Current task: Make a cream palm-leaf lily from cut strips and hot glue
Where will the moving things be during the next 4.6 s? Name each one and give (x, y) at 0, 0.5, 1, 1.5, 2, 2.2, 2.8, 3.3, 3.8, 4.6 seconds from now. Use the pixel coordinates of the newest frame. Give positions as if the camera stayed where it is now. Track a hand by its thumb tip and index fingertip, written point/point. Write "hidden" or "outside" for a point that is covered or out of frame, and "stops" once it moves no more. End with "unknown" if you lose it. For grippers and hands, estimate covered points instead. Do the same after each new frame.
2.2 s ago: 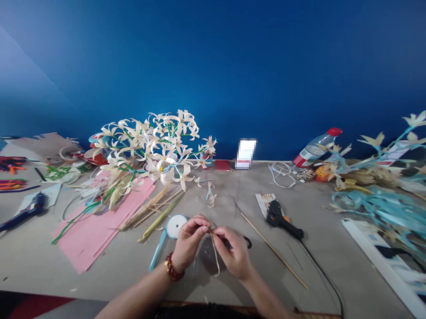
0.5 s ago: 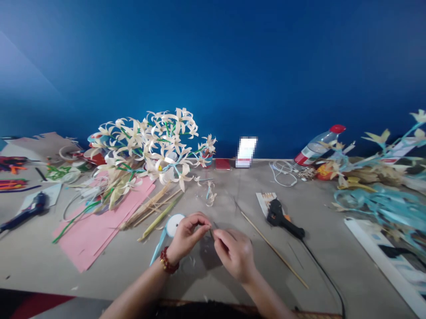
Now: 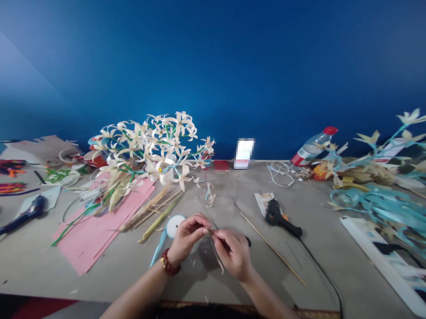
thin cream palm-leaf strip with rolled tip: (212, 239) (211, 233) (211, 235) (209, 238) (210, 240) (210, 238) (206, 232) (209, 234) (209, 238) (209, 238)

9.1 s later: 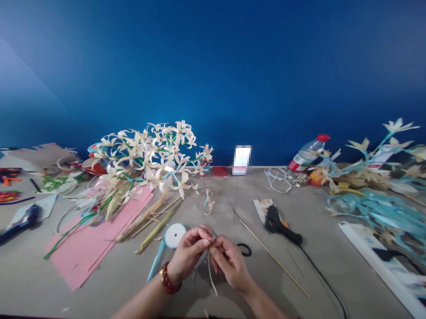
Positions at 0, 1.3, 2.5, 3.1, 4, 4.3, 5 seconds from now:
thin cream palm-leaf strip with rolled tip: (210, 253) (208, 255) (209, 249) (213, 251) (214, 246) stops
left hand: (209, 241)/(209, 241) (209, 241)/(210, 244) (210, 238)/(209, 238) (215, 247)/(214, 222) (216, 243)/(216, 250) (216, 242)/(216, 249) (218, 250)/(212, 250)
right hand: (212, 246)/(215, 255) (212, 249)/(214, 257) (210, 245)/(213, 255) (216, 246)/(217, 247) (217, 238)/(220, 243) (218, 237)/(220, 242) (216, 241)/(219, 246)

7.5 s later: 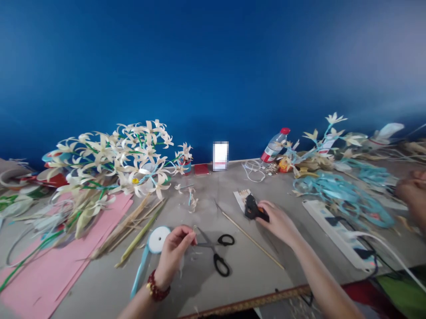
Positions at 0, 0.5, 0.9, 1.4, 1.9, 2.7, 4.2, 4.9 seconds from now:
black hot glue gun: (255, 210) (258, 205) (294, 194) (214, 238) (211, 241) (209, 243) (219, 233) (258, 219)
right hand: (260, 216)/(257, 208) (264, 212)/(260, 206) (296, 200)/(286, 195) (210, 242)/(212, 243) (209, 245)/(211, 246) (209, 246)/(211, 247) (219, 236)/(219, 234) (263, 225)/(264, 218)

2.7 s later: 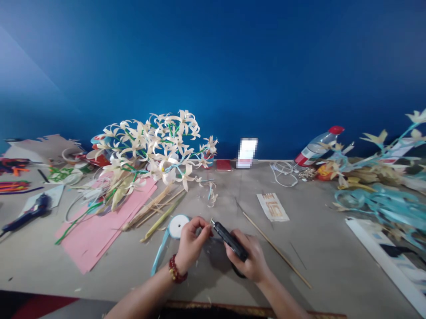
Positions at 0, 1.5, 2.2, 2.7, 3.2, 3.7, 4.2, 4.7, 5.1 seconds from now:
thin cream palm-leaf strip with rolled tip: (211, 227) (210, 227) (213, 225) (212, 226) (208, 222) (211, 228) (210, 230) (211, 235) (210, 237)
black hot glue gun: (230, 241) (241, 233) (286, 227) stops
small cream palm-leaf petal: hidden hidden hidden hidden (216, 197) (216, 216) (215, 222) (217, 229) (218, 231)
left hand: (210, 225)/(209, 232) (211, 224)/(209, 229) (211, 226)/(210, 231) (211, 226)/(210, 231) (208, 222)/(206, 229) (210, 226)/(209, 228) (210, 228)/(208, 231) (213, 233)/(210, 235) (212, 236)/(210, 239)
right hand: (228, 244)/(230, 245) (239, 236)/(240, 234) (289, 235)/(292, 227) (258, 223)/(254, 220) (219, 195)/(217, 196) (222, 215)/(220, 217) (222, 223)/(219, 221) (220, 232)/(215, 224) (223, 233)/(221, 232)

